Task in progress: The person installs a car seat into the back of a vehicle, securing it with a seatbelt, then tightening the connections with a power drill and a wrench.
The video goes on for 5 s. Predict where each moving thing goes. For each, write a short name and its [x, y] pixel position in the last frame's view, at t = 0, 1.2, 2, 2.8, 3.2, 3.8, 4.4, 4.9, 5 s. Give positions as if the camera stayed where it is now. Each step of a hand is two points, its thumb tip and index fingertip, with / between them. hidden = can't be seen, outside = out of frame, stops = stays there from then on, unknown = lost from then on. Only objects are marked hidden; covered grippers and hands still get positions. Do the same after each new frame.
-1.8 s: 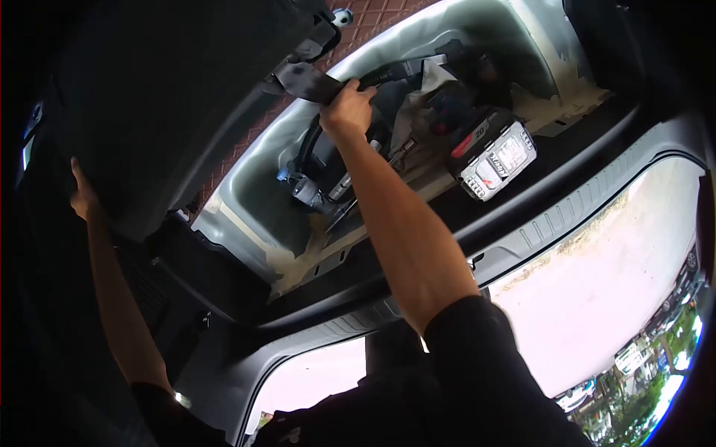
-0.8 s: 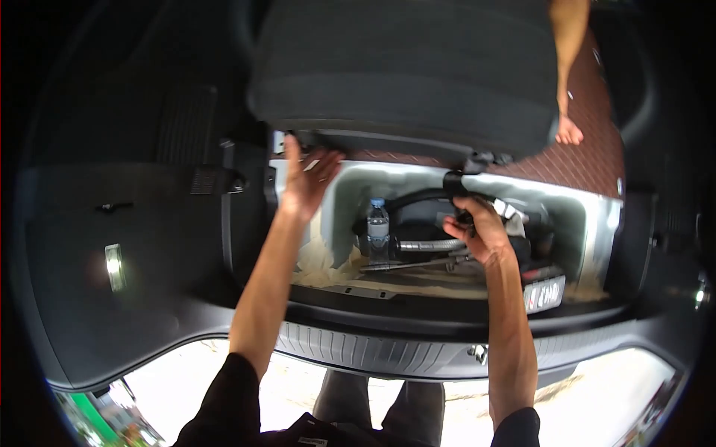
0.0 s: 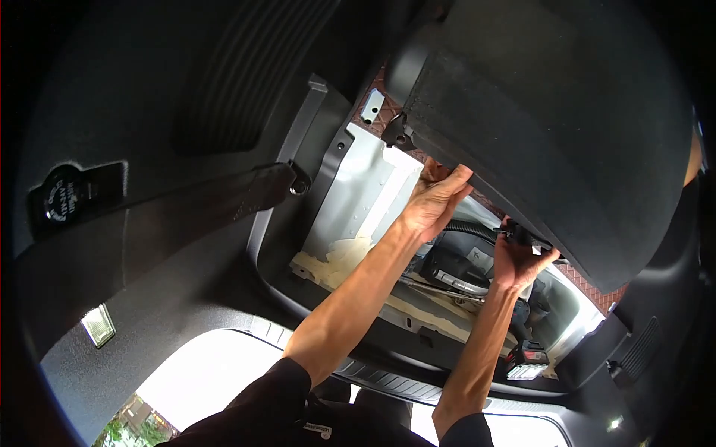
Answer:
black car seat: [543, 123] [516, 127] [515, 124] [509, 169] [547, 164] [564, 151] [598, 112] [593, 105] [603, 131]
seatbelt buckle strap: [520, 235] [498, 216] [504, 222] [554, 292] [527, 244] [523, 242] [511, 236] stops
left hand: [465, 167]/[459, 152] [433, 134]/[433, 134] [436, 139]/[434, 136] [426, 138]/[437, 131] [452, 148]/[437, 130] [462, 158]/[447, 134] [439, 142]/[446, 145] [399, 148]/[413, 159] [399, 148]/[409, 156]
right hand: [562, 237]/[542, 215] [546, 211]/[523, 195] [549, 214]/[528, 195] [546, 305]/[548, 301] [520, 239]/[516, 238] [525, 242]/[522, 234] [506, 227]/[509, 218] [503, 230]/[504, 217] [503, 228]/[501, 216]

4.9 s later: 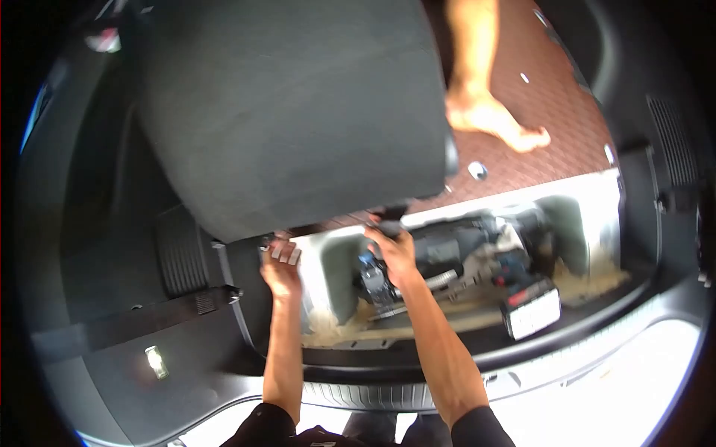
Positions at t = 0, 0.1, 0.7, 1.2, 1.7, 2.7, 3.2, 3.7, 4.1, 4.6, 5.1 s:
black car seat: [296, 112] [302, 121] [326, 195] [326, 195] [326, 195] [371, 185] [322, 206] [286, 255] [412, 204] [378, 199] [321, 204]
seatbelt buckle strap: [389, 226] [391, 223] [403, 217] [409, 196] [405, 196] [397, 196] [392, 185] [408, 183] [422, 182] stops
left hand: [263, 245]/[277, 244] [246, 250]/[258, 248] [410, 246]/[419, 250] [424, 207]/[426, 203] [421, 188]/[413, 189] [418, 186]/[407, 186] [412, 187]/[394, 183] [421, 206]/[405, 201] [421, 197]/[404, 193] [425, 200]/[414, 195] [417, 204]/[408, 197]
right hand: [366, 231]/[370, 220] [368, 229]/[371, 220] [406, 239]/[409, 212] [430, 208]/[433, 195] [432, 188]/[425, 181] [443, 186]/[452, 187] [432, 190]/[433, 186] [427, 190]/[437, 189] [427, 197]/[438, 186] [416, 187]/[432, 180] [417, 188]/[434, 181]

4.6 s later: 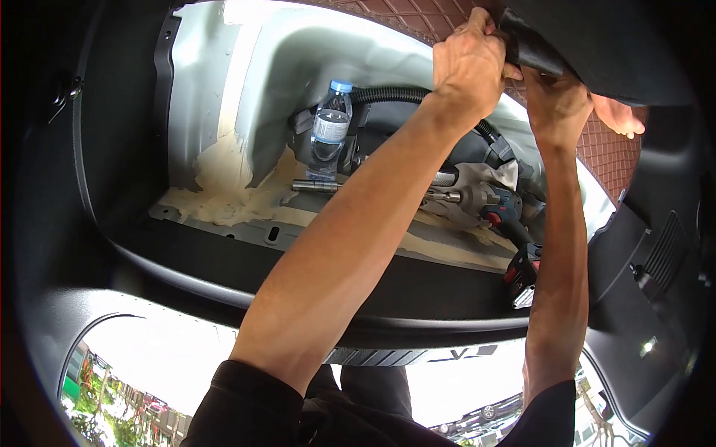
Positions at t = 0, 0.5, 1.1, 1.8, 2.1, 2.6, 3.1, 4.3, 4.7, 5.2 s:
black car seat: [610, 45] hidden hidden hidden hidden hidden hidden hidden hidden outside
seatbelt buckle strap: [537, 50] [538, 55] [507, 83] [503, 63] stops
left hand: [511, 74]/[500, 57] [502, 70]/[497, 51] [477, 83]/[489, 45] [232, 282]/[224, 264] [206, 368]/[202, 331] [199, 440]/[188, 420] [159, 297]/[169, 274] unknown
right hand: [525, 54]/[541, 65] [522, 55]/[539, 67] [493, 117]/[511, 119] [506, 389]/[507, 381] [398, 381]/[395, 377] [423, 378]/[423, 375] [375, 357]/[380, 299] unknown

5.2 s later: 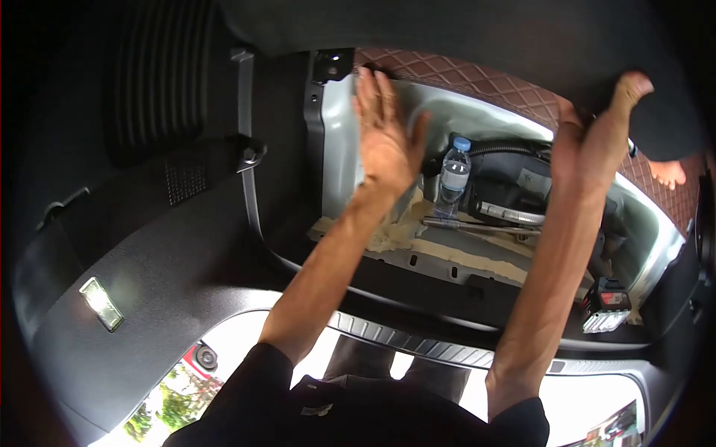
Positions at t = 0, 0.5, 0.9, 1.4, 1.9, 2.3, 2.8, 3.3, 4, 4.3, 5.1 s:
black car seat: [515, 39] [532, 21] outside outside outside outside outside outside outside outside outside
left hand: [429, 117]/[376, 71] [434, 116]/[388, 77] [421, 103]/[382, 72] [351, 81]/[310, 81] [353, 61]/[369, 76] [343, 63]/[370, 74] [344, 62]/[378, 76] [341, 65]/[375, 73] [334, 60]/[371, 75] [342, 59]/[380, 75] [325, 83]/[336, 95]
right hand: [637, 79]/[615, 64] [573, 77]/[578, 70] [362, 34]/outside [358, 35]/outside [353, 39]/outside [342, 7]/outside [345, 35]/[292, 13] [349, 46]/[309, 29] [350, 64]/[349, 49] [349, 91]/[336, 72] [349, 60]/[354, 63]

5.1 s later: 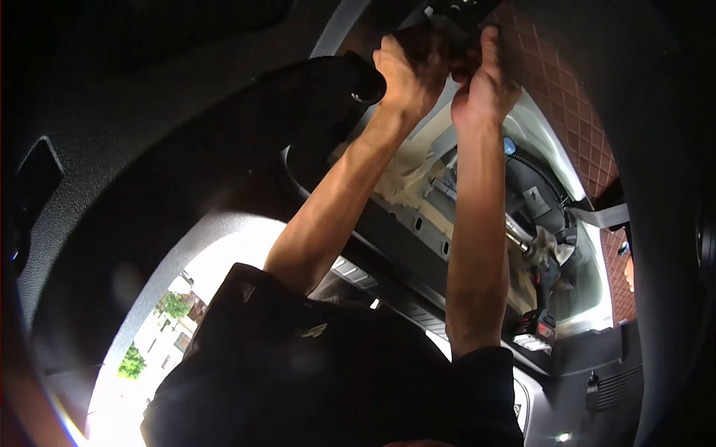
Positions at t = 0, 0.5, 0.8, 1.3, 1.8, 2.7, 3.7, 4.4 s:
left hand: [447, 30]/[446, 46] [468, 48]/[451, 53] [469, 36]/[462, 52] [465, 47]/[451, 52] [440, 48]/[428, 43] [464, 75]/[445, 23] [376, 242]/[360, 228] [375, 229]/[362, 212]
right hand: [486, 28]/[483, 29] [482, 41]/[464, 54] [487, 41]/[469, 49] [482, 38]/[460, 57] [480, 34]/[463, 54] [474, 266]/[484, 254] [471, 321]/[478, 323] [477, 324]/[482, 325]

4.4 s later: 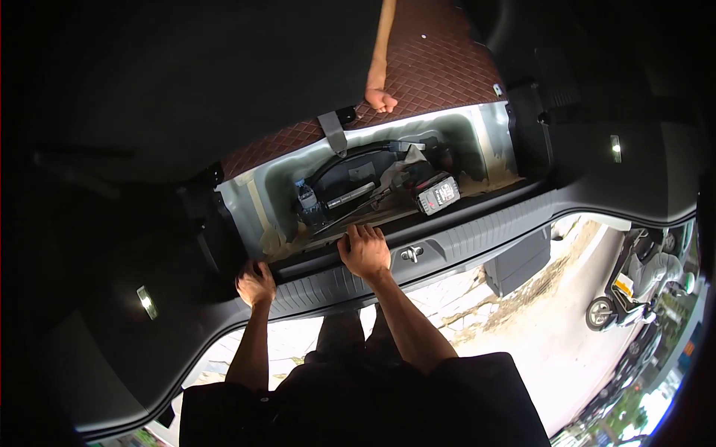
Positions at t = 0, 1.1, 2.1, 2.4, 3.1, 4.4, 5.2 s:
left hand: [261, 262]/[257, 265] [276, 257]/[270, 257] [290, 251]/[281, 254] stops

